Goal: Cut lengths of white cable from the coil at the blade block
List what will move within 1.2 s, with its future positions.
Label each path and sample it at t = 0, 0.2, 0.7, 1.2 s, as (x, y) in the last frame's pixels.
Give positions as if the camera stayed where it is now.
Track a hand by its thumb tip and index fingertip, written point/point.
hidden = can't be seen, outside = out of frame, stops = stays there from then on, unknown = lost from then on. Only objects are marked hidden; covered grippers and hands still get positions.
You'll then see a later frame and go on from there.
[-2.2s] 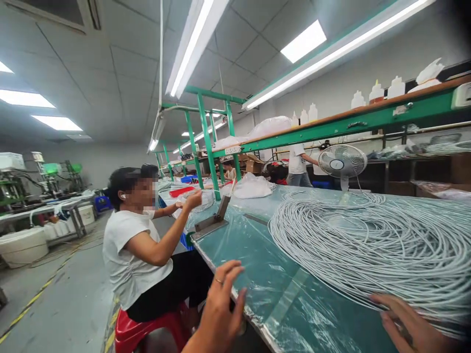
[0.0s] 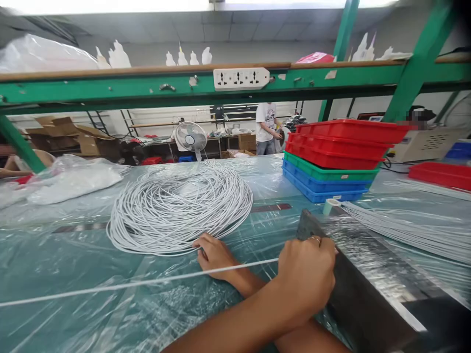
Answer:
white cable length: (147, 282) (133, 292) (105, 296) (137, 286)
left hand: (323, 255)/(323, 255) (324, 256)/(325, 254) (331, 267)/(325, 256) (328, 257)/(326, 253)
right hand: (201, 252)/(192, 248) (201, 252)/(192, 249) (199, 252)/(194, 251) (188, 253)/(192, 272)

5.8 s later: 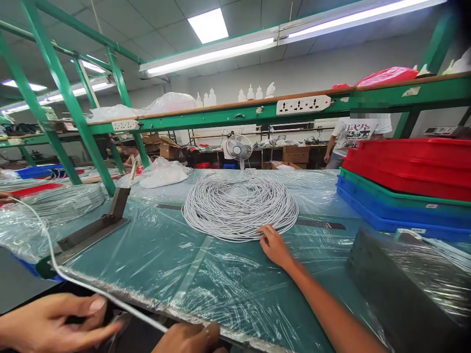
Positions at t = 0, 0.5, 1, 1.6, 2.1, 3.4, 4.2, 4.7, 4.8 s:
white cable length: hidden (198, 261) (201, 292) (206, 252) (203, 248) (200, 250) stops

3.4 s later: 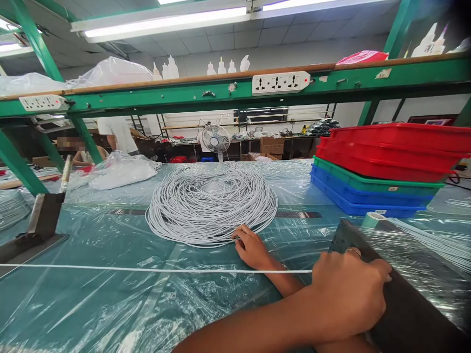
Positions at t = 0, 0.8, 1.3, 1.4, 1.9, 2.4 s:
left hand: (381, 283)/(378, 275) (383, 286)/(382, 278) (383, 287)/(383, 277) (382, 287)/(384, 277) (384, 291)/(382, 278) (390, 294)/(381, 281)
right hand: (238, 241)/(232, 241) (237, 241)/(232, 241) (239, 242)/(232, 241) (238, 242)/(232, 241) (239, 242)/(232, 240) (209, 266)/(211, 286)

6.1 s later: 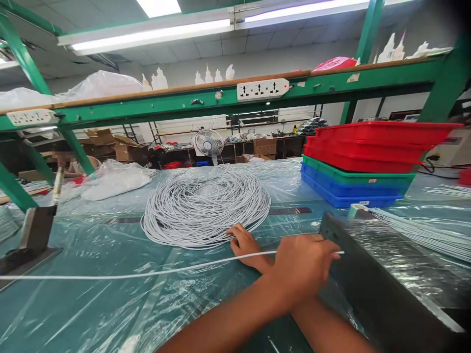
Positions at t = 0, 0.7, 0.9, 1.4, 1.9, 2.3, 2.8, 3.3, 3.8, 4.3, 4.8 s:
white cable length: (151, 274) (172, 308) (174, 292) (175, 283) (173, 276) (172, 274) (172, 272) stops
left hand: (336, 254)/(335, 251) (359, 261)/(357, 257) (357, 259)/(356, 256) (358, 261)/(355, 257) (359, 261)/(355, 259) (363, 262)/(355, 258) (361, 261)/(355, 257) (359, 261)/(352, 256) (365, 267)/(354, 260) (357, 269)/(355, 259) (356, 268)/(356, 261)

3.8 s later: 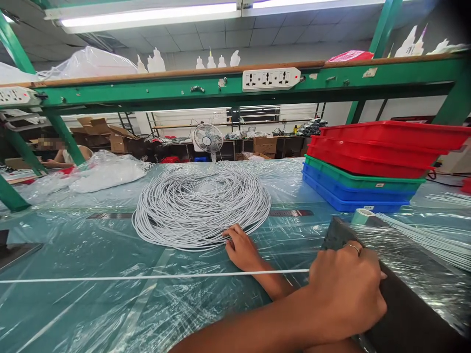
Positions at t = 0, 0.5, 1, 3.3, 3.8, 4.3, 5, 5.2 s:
white cable length: (158, 277) (157, 276) (159, 276) (213, 287) (197, 174) hidden hidden hidden
white cable length: hidden hidden hidden hidden hidden outside (59, 347) (157, 276)
left hand: (379, 280)/(367, 272) (369, 282)/(368, 271) (369, 281)/(370, 273) unknown
right hand: (228, 241)/(222, 236) (229, 241)/(222, 237) (228, 240)/(222, 237) (294, 202)/(292, 203) (240, 181)/(240, 176) (210, 272)/(209, 277) unknown

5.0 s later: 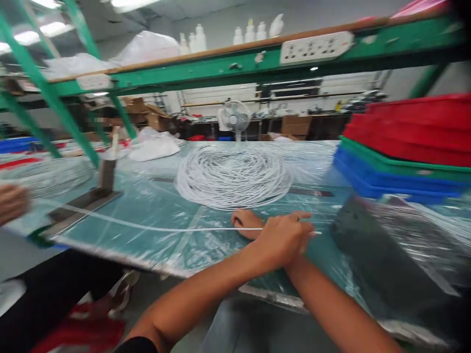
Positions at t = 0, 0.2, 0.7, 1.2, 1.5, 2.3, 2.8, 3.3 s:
white cable length: (162, 229) (205, 209) (226, 228) (228, 207) (223, 216) (212, 210) stops
left hand: (307, 232)/(307, 230) (354, 225)/(347, 227) (362, 225)/(364, 227) (356, 226)/(356, 230) (356, 227)/(357, 231) (360, 227)/(360, 229) stops

